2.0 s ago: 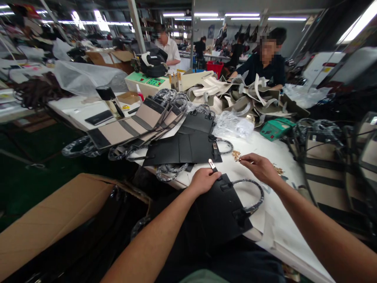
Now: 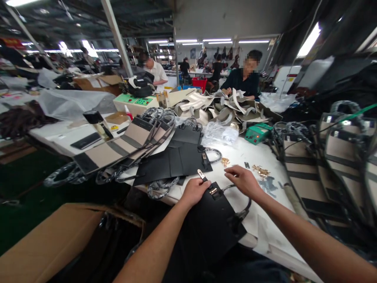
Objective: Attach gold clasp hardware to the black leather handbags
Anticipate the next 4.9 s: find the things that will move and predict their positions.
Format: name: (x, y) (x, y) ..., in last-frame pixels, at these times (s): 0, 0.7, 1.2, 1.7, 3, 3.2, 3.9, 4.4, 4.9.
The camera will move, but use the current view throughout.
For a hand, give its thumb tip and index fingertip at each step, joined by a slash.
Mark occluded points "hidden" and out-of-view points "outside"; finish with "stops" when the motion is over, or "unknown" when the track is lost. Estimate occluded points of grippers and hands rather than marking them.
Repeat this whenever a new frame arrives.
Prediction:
black leather handbag panel with handles: (206, 228) (207, 231) (207, 234) (198, 237) (193, 230) stops
gold clasp loop: (213, 190) (214, 193) (215, 192) (227, 199) (224, 204) stops
gold clasp loop: hidden (224, 160) (236, 197) (242, 199) (237, 253) (237, 274) (235, 232) (231, 232) (230, 232)
left hand: (210, 182)/(207, 191) (210, 183)/(208, 191) (213, 185)/(209, 187) (256, 271)/outside (227, 243)/(239, 256) (225, 238)/(239, 249) (236, 247)/(239, 259) (236, 250)/(240, 264) (235, 250)/(240, 263)
right hand: (226, 175)/(223, 172) (226, 160)/(224, 161) (241, 196)/(234, 197) (243, 204)/(240, 203) (241, 260)/(232, 253) (243, 278)/(234, 272) (240, 235)/(233, 231) (239, 237)/(229, 234) (237, 235)/(228, 232)

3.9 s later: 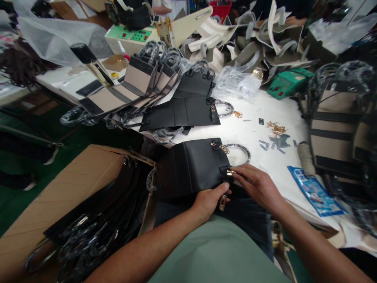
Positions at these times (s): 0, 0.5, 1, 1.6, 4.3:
black leather handbag panel with handles: (191, 167) (192, 168) (190, 168) (189, 169) (178, 178)
gold clasp loop: (224, 149) (225, 150) (224, 150) (223, 149) (217, 143)
gold clasp loop: (230, 173) (226, 173) (225, 172) (223, 176) (219, 177)
left hand: (229, 183)/(230, 191) (228, 185)/(230, 194) (227, 185)/(229, 193) (228, 185)/(230, 193) (219, 187)/(224, 196)
right hand: (235, 175)/(229, 172) (233, 177)/(225, 174) (232, 175)/(224, 173) (227, 178)/(223, 176) (233, 181)/(229, 168)

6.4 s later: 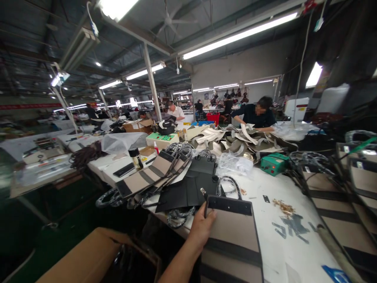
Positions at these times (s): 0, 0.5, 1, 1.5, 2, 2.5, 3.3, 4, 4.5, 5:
black leather handbag panel with handles: (231, 244) (244, 255) (245, 245) (241, 231) (237, 227) (239, 229) (239, 239) (239, 231) (238, 230) (242, 237)
gold clasp loop: hidden hidden hidden hidden hidden hidden hidden hidden (213, 195) (225, 198)
gold clasp loop: hidden hidden hidden hidden hidden hidden hidden hidden (265, 206) (254, 200)
left hand: (218, 211)/(216, 202) (231, 227)/(232, 217) (229, 228)/(230, 216) (221, 219)/(227, 214) (221, 211)/(223, 205) (220, 210)/(222, 207) (227, 212)/(226, 207) (225, 220)/(212, 204) (268, 261)/(256, 222) (229, 205)/(221, 196)

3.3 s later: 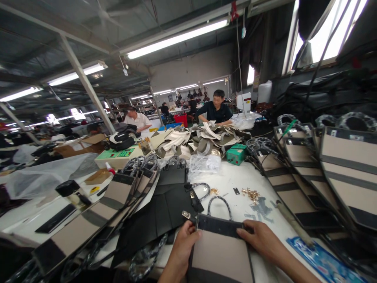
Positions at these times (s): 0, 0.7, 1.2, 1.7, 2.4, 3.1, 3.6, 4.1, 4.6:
black leather handbag panel with handles: (219, 255) outside outside (218, 264) (223, 247) (222, 258) (219, 261) (212, 228) (215, 235)
gold clasp loop: hidden hidden (156, 256) (194, 218) (200, 207) (198, 210) (199, 216) hidden hidden
gold clasp loop: hidden hidden (230, 232) (224, 207) (227, 204) (225, 208) (230, 219) (228, 212) (227, 206)
small gold clasp fitting: hidden hidden hidden hidden (251, 192) (240, 191) (199, 212) hidden hidden
left hand: (203, 229)/(201, 221) (188, 272)/(173, 245) outside/(221, 268) (199, 226)/(191, 215) (199, 204)/(205, 208) (195, 207)/(200, 208) (198, 214)/(201, 213) (202, 214)/(203, 213) (204, 216)/(205, 213)
right hand: (238, 227)/(248, 238) outside/(208, 248) (243, 227)/(222, 235) (233, 202)/(224, 210) (254, 197)/(255, 194) (240, 193)/(243, 191) (201, 213)/(202, 211) (204, 217)/(204, 216) (207, 219)/(207, 224)

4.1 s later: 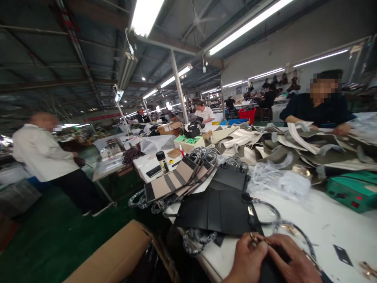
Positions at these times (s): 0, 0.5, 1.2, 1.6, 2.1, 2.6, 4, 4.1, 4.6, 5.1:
black leather handbag panel with handles: (277, 270) outside outside outside outside outside outside outside outside outside
gold clasp loop: hidden hidden (268, 245) (271, 247) (274, 248) (270, 247) (276, 249) (277, 250) (273, 252) (269, 254)
gold clasp loop: (319, 276) (317, 264) (325, 267) (324, 263) hidden hidden hidden hidden hidden hidden
small gold clasp fitting: hidden hidden (271, 245) (275, 245) (277, 248) (274, 247) (272, 242) (277, 241) (293, 233) (311, 274)
left hand: (266, 243)/(265, 241) (269, 248)/(268, 243) (272, 252)/(266, 245) (279, 257)/(271, 248) (276, 253)/(270, 246) (274, 251)/(268, 244) (270, 246)/(270, 241) (268, 243)/(269, 239) (282, 249)/(291, 259) (261, 240)/(288, 266)
right hand: (266, 246)/(266, 245) (272, 255)/(269, 258) (275, 248)/(271, 254) (280, 247)/(277, 256) (280, 248)/(277, 251) (278, 253)/(276, 256) (278, 247)/(272, 245) (283, 243)/(277, 243) (299, 242)/(291, 234) outside/(309, 272)

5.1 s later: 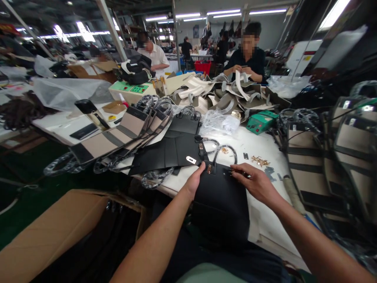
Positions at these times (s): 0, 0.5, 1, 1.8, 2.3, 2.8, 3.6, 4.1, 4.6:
black leather handbag panel with handles: (221, 204) (217, 203) (217, 203) (219, 201) (219, 202) (219, 202) (218, 203) (217, 205) (215, 197)
small gold clasp fitting: (231, 169) (225, 172) (224, 173) (224, 172) (224, 172) (223, 173) (222, 175) (220, 175) (217, 176)
right hand: (235, 174)/(230, 169) (229, 175)/(223, 171) (227, 177)/(220, 172) (228, 176)/(222, 173) (226, 176)/(222, 174) (224, 176)/(222, 176) (223, 177)/(222, 178) stops

